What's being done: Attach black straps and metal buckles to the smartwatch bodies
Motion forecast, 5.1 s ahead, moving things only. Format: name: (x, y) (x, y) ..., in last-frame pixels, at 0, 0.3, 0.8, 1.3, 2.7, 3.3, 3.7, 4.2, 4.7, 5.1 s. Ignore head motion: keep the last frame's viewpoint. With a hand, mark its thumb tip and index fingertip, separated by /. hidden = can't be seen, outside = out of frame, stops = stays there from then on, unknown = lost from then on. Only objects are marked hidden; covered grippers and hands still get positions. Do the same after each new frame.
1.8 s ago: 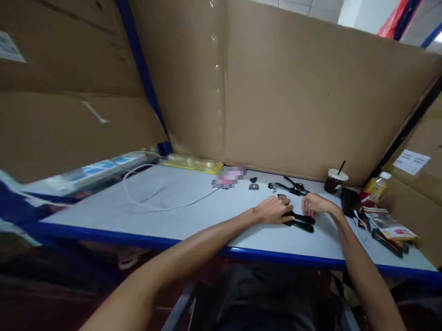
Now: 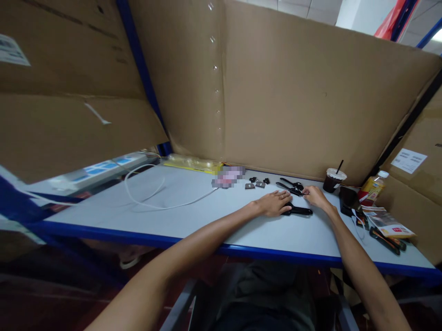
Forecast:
black watch body with strap: (287, 210) (275, 203) (283, 213) (281, 208) (273, 194) (273, 195) (273, 195) (273, 195) (273, 194) (275, 191)
black watch body with strap: (287, 207) (277, 198) (284, 201) (283, 200) (276, 188) stops
black watch body with strap: (296, 191) (296, 193) (301, 194) (301, 195) (297, 215) (283, 208) stops
left hand: (291, 208)/(292, 200) (280, 201)/(279, 192) (290, 216)/(294, 203) (287, 214)/(295, 203) (280, 197)/(284, 189) (281, 197)/(285, 190) (278, 180)/(283, 172) (270, 197)/(266, 195) (264, 198)/(263, 197) (267, 193)/(266, 192)
right hand: (307, 197)/(302, 194) (307, 197)/(302, 194) (309, 202)/(307, 201) (311, 203)/(308, 202) (307, 218)/(303, 214) (293, 211)/(289, 207) stops

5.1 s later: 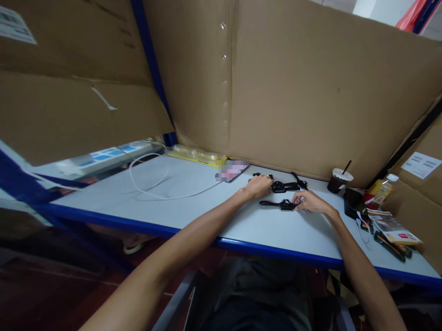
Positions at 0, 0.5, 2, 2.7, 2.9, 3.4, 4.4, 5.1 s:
left hand: (270, 190)/(270, 188) (269, 189)/(269, 187) (290, 209)/(286, 201) stops
right hand: (297, 210)/(293, 206) (297, 210)/(294, 206) (292, 202)/(288, 201) (289, 203)/(288, 202) (290, 202)/(286, 202) (298, 197)/(292, 197) (296, 200)/(290, 201) (296, 202)/(288, 205)

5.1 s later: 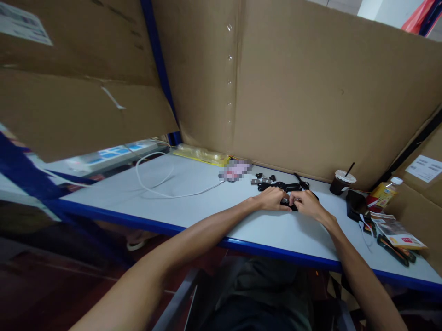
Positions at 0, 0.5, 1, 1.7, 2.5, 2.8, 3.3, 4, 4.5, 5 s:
right hand: (298, 203)/(290, 206) (298, 202)/(290, 204) (299, 201)/(291, 203) (299, 200)/(292, 203) (293, 203)/(289, 204) (291, 204)/(290, 201) (292, 204)/(289, 204) (289, 202)/(291, 202) stops

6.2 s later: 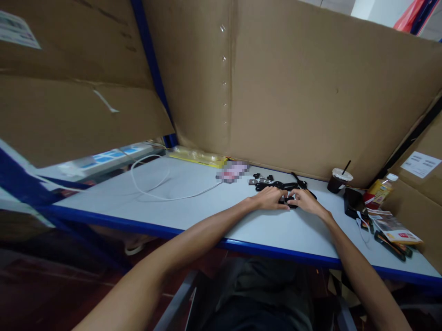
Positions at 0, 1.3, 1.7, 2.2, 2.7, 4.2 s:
black and metal buckle: (287, 197) (287, 195) (286, 195) (271, 171) (258, 169) (258, 171)
left hand: (289, 210)/(285, 199) (287, 193)/(283, 198) (285, 192)/(283, 197) (267, 170)/(267, 174) (254, 168)/(254, 172) (254, 168)/(253, 174)
right hand: (288, 202)/(289, 200) (287, 192)/(293, 198) (286, 193)/(292, 198) (296, 189)/(293, 190) (296, 191)/(293, 192) (296, 193)/(293, 193)

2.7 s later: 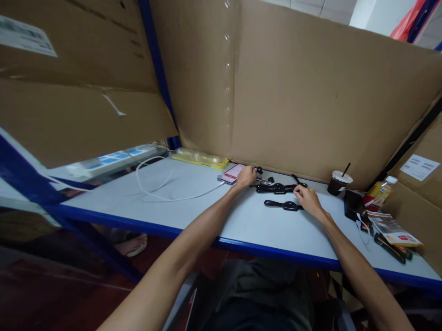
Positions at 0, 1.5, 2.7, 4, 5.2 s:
right hand: (296, 192)/(294, 194) (296, 195)/(293, 195) (296, 196)/(293, 196) (296, 195)/(293, 195) (309, 184)/(305, 181)

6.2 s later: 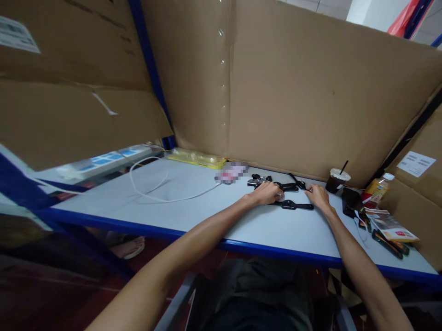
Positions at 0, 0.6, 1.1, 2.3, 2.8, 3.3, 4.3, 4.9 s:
black watch body with strap: (288, 204) (288, 204) (288, 204) (288, 204) (288, 204) (288, 205) (278, 192) (278, 191)
black watch body with strap: (300, 184) (303, 186) (303, 186) (303, 185) (303, 186) (303, 186) (310, 188) (312, 182)
left hand: (278, 197)/(283, 198) (274, 196)/(277, 196) (267, 180)/(267, 181) (257, 173)/(260, 173) (258, 174)/(262, 174) (291, 214)/(293, 208) (270, 195)/(272, 197) (273, 192)/(275, 194)
right hand: (306, 192)/(308, 191) (311, 194)/(312, 193) (311, 194)/(312, 193) (311, 194)/(311, 193) (310, 193)/(311, 193) (310, 194)/(311, 193) (311, 196)/(315, 200) (312, 188)/(314, 194)

